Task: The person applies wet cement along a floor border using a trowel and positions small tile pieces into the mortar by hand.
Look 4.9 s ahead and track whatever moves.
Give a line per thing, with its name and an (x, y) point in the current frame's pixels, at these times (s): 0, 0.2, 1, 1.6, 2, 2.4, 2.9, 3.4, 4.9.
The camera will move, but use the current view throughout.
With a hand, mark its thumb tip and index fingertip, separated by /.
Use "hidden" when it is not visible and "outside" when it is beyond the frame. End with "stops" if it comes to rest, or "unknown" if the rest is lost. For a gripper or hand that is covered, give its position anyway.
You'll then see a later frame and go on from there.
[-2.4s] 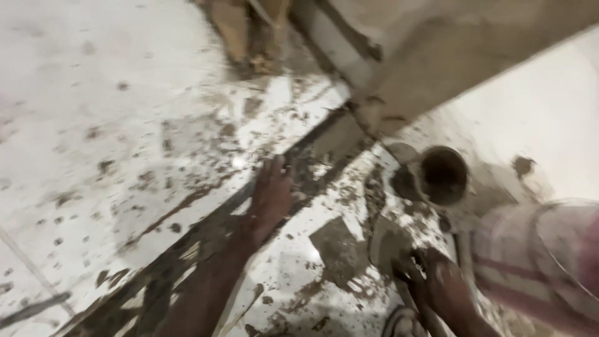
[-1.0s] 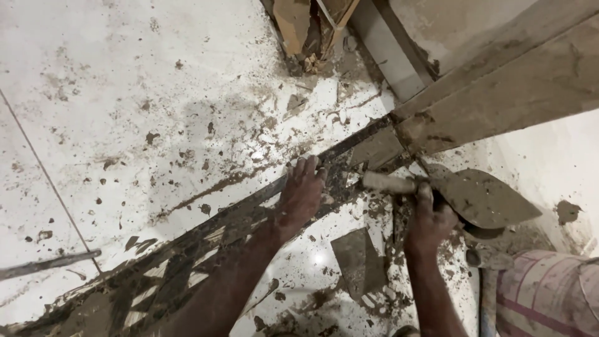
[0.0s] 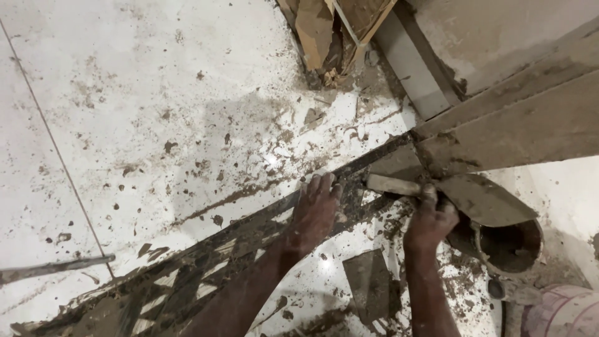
right hand: (429, 191)/(433, 194) (428, 191)/(430, 197) (425, 188)/(422, 188) (428, 192)/(434, 195) (430, 190)/(432, 193) (430, 193)/(444, 203) (425, 189)/(435, 199) (427, 191)/(427, 192) (421, 194)/(428, 195)

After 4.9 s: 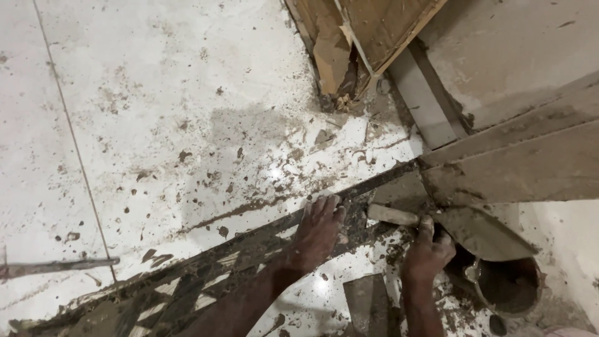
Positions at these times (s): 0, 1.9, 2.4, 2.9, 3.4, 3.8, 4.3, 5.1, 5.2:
cement-covered trowel: (461, 225) hidden outside stops
left hand: (336, 228)/(344, 201) (365, 222)/(362, 212) (373, 225)/(370, 197) (361, 218)/(374, 207) (368, 218)/(380, 202) (374, 224)/(376, 202) (374, 223)/(374, 207) (375, 224)/(376, 195) (375, 223)/(378, 192)

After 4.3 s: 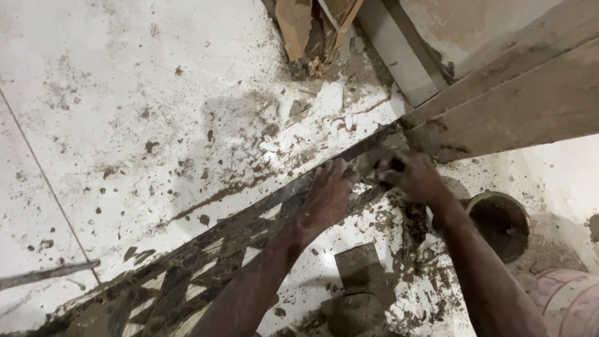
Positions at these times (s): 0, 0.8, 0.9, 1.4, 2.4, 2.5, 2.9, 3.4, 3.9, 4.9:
left hand: (355, 193)/(354, 176) (356, 194)/(354, 163) (355, 192)/(356, 161) (357, 189)/(353, 174) (357, 190)/(350, 167) (358, 189)/(352, 168) (359, 191)/(357, 178) (358, 190)/(351, 169) stops
right hand: (379, 175)/(382, 160) (378, 171)/(378, 154) (376, 170)/(377, 152) (372, 171)/(373, 166) (381, 168)/(382, 170) (380, 168)/(381, 170) (375, 177)/(386, 162) (398, 218)/(427, 207) (391, 179)/(412, 177) (377, 151)/(415, 139)

